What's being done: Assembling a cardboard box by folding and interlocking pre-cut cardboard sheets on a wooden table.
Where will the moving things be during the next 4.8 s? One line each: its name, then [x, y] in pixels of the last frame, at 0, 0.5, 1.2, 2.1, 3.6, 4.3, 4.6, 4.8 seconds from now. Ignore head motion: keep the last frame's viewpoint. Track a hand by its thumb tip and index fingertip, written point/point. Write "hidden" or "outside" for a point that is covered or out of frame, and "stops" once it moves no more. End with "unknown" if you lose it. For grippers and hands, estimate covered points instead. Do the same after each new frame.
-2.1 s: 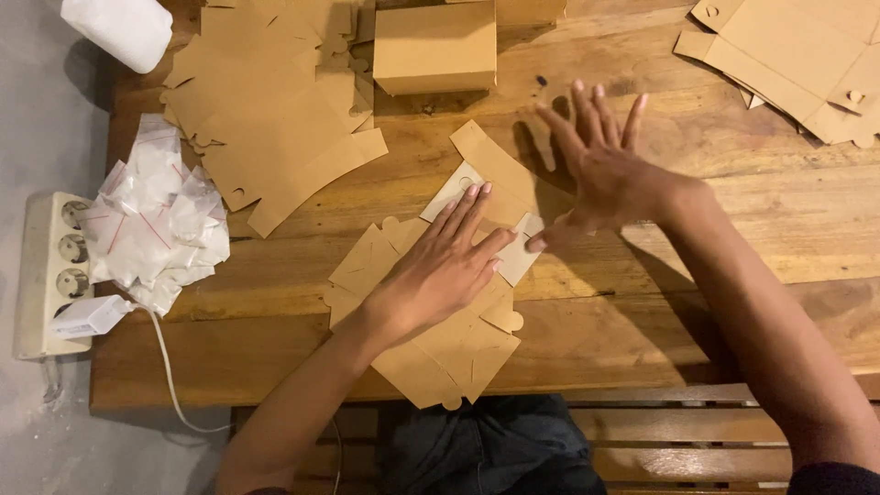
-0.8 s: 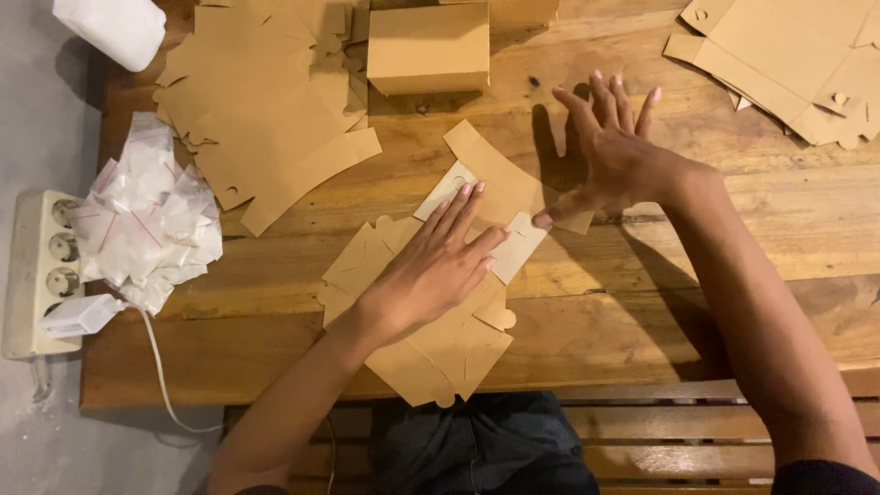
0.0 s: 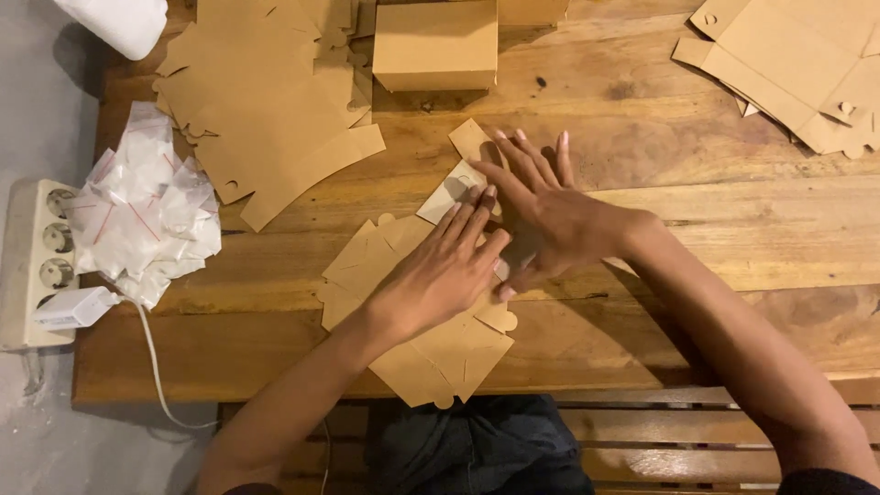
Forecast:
die-cut cardboard box blank, brown with a pale reverse: [450, 263] [494, 300] stops
left hand: [496, 267]/[502, 233] [538, 319]/[581, 288] [543, 323]/[582, 291] [552, 339]/[583, 290] [553, 340]/[584, 289] [552, 346]/[578, 292] [553, 342]/[584, 291] [554, 341]/[584, 289]
right hand: [503, 305]/[470, 153] [550, 197]/[545, 181] [504, 244]/[525, 109] [552, 222]/[583, 83] [560, 221]/[582, 86] [498, 252]/[515, 122] [531, 235]/[549, 98] [552, 222]/[570, 90]

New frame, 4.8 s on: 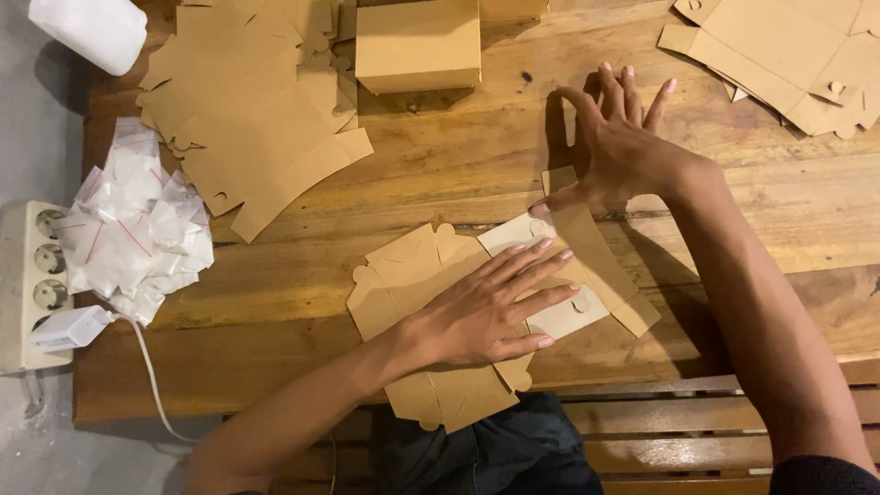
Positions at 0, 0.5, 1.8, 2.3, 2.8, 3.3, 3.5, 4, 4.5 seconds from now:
die-cut cardboard box blank, brown with a pale reverse: [494, 304] [493, 304] [494, 303] [496, 304] [457, 265] [411, 210] [471, 259] [487, 255] [482, 260]
left hand: [551, 339]/[579, 285] [549, 342]/[578, 288] [550, 339]/[580, 287] [539, 293]/[551, 274] [457, 197]/[455, 200] [382, 174]/[383, 162] [457, 295]/[474, 288] [503, 328]/[504, 318] [495, 264]/[486, 226]
right hand: [543, 219]/[555, 85] [501, 244]/[515, 110] [523, 224]/[528, 102] [503, 234]/[490, 138] [508, 222]/[489, 202] [482, 234]/[462, 217] [524, 180]/[506, 192] [565, 134]/[547, 165] [549, 210]/[521, 186]

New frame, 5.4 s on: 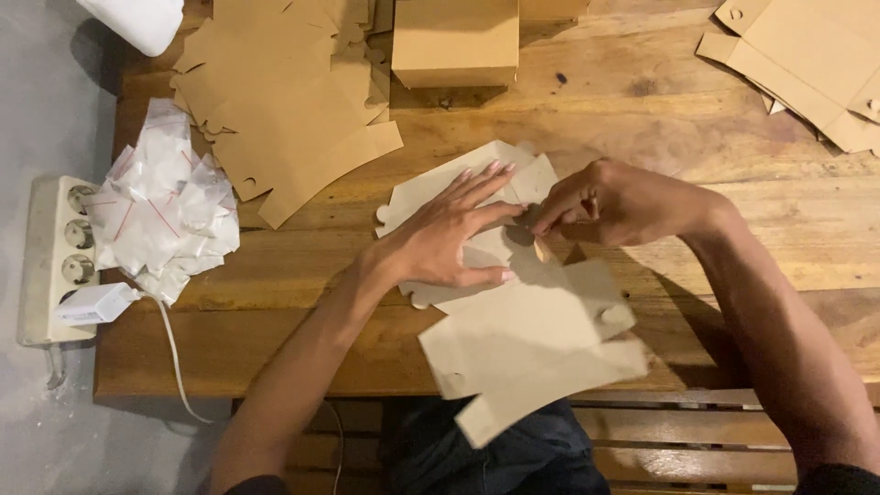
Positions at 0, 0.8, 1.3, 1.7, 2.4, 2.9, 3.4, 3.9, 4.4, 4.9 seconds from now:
die-cut cardboard box blank, brown with a pale reverse: [495, 285] [494, 284] [486, 283] [479, 274] stops
left hand: [506, 277]/[525, 210] [524, 258]/[526, 176] [518, 259]/[528, 174] [509, 258]/[529, 172] [507, 259]/[528, 177] [506, 258]/[527, 175] [454, 202]/[469, 179] [390, 279]/[386, 262] [379, 265]/[397, 263] [363, 271]/[391, 268]
right hand: [560, 236]/[532, 237] [531, 259]/[523, 167] [534, 283]/[521, 126] [512, 262]/[515, 136] [517, 277]/[515, 137] [523, 289]/[514, 137] [511, 252]/[515, 139] [517, 285]/[512, 140] [524, 261]/[508, 136] [545, 227]/[459, 174]

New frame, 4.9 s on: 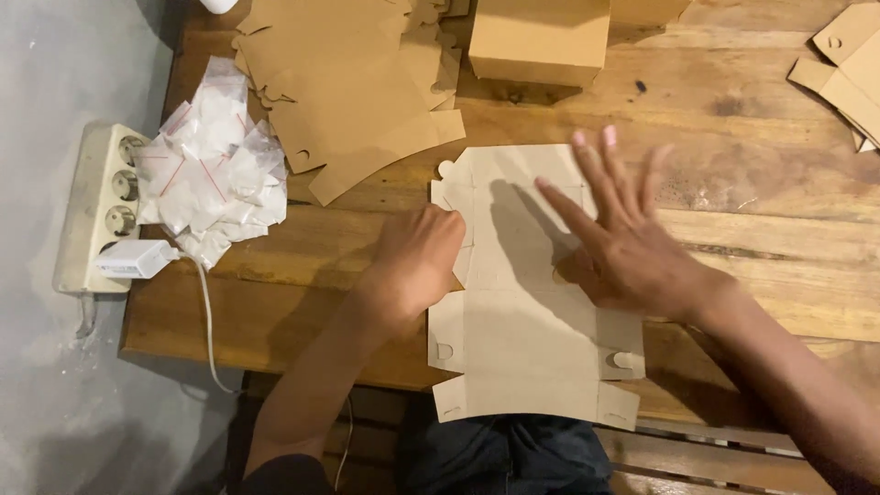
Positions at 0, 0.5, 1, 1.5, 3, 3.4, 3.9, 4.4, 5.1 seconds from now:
die-cut cardboard box blank, brown with a pale reverse: [529, 282] [530, 286] [528, 283] [548, 276] stops
left hand: [406, 262]/[436, 262] [402, 255]/[427, 257] [446, 279]/[439, 258] [486, 260]/[493, 254] [487, 250]/[489, 211] [484, 269]/[491, 216] [489, 241]/[491, 211] [481, 278]/[490, 215] [486, 270]/[491, 216]
right hand: [606, 240]/[534, 174] [552, 240]/[520, 198] [556, 246]/[518, 198] [544, 236]/[553, 199] [541, 249]/[514, 248] stops

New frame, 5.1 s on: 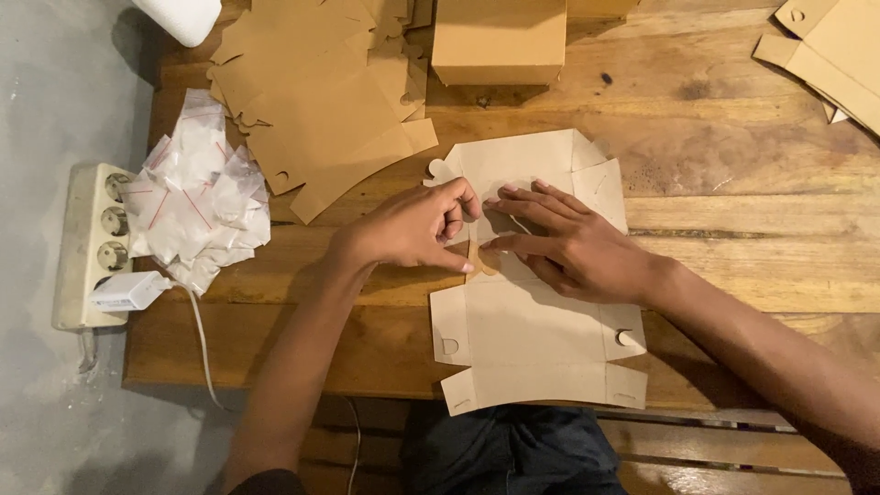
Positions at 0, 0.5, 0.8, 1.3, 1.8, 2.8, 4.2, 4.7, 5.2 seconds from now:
die-cut cardboard box blank, brown with a pale reverse: [531, 272] [529, 272] [530, 271] [530, 272] [531, 271] [530, 274] [505, 215] [501, 221] [515, 235]
left hand: [467, 274]/[469, 220] [467, 251]/[470, 221] [468, 260]/[469, 223] [463, 284]/[468, 229] [467, 245]/[470, 223] [459, 265]/[470, 243] [430, 210]/[406, 156] [511, 235]/[513, 192] [539, 269]/[536, 247]
right hand: [521, 252]/[495, 251] [520, 252]/[492, 251] [520, 251]/[492, 250] [521, 252]/[491, 251] [522, 252]/[494, 251] [591, 232]/[545, 220] [605, 206]/[601, 236] [556, 219]/[553, 199] [572, 254]/[563, 231]

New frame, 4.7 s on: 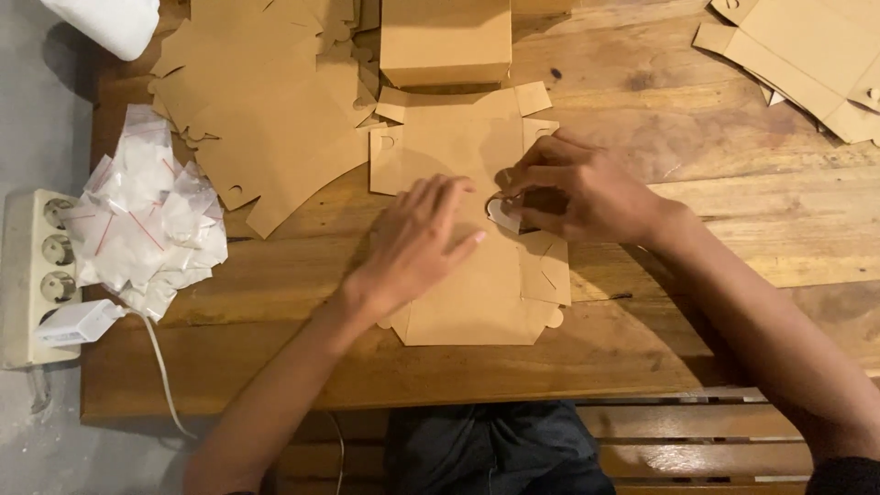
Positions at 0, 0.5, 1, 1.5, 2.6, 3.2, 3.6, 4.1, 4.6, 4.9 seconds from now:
die-cut cardboard box blank, brown with a pale reverse: [463, 220] [477, 234] stops
left hand: [474, 234]/[473, 191] [503, 266]/[499, 244] [502, 258]/[500, 250] [494, 256]/[494, 254] stops
right hand: [517, 215]/[513, 195] [534, 249]/[524, 226] [529, 243]/[497, 159] [511, 272]/[495, 137] [519, 266]/[503, 126] [520, 266]/[502, 136] [525, 259]/[506, 124] [527, 255]/[507, 125] [522, 264]/[496, 137] [543, 232]/[524, 110]

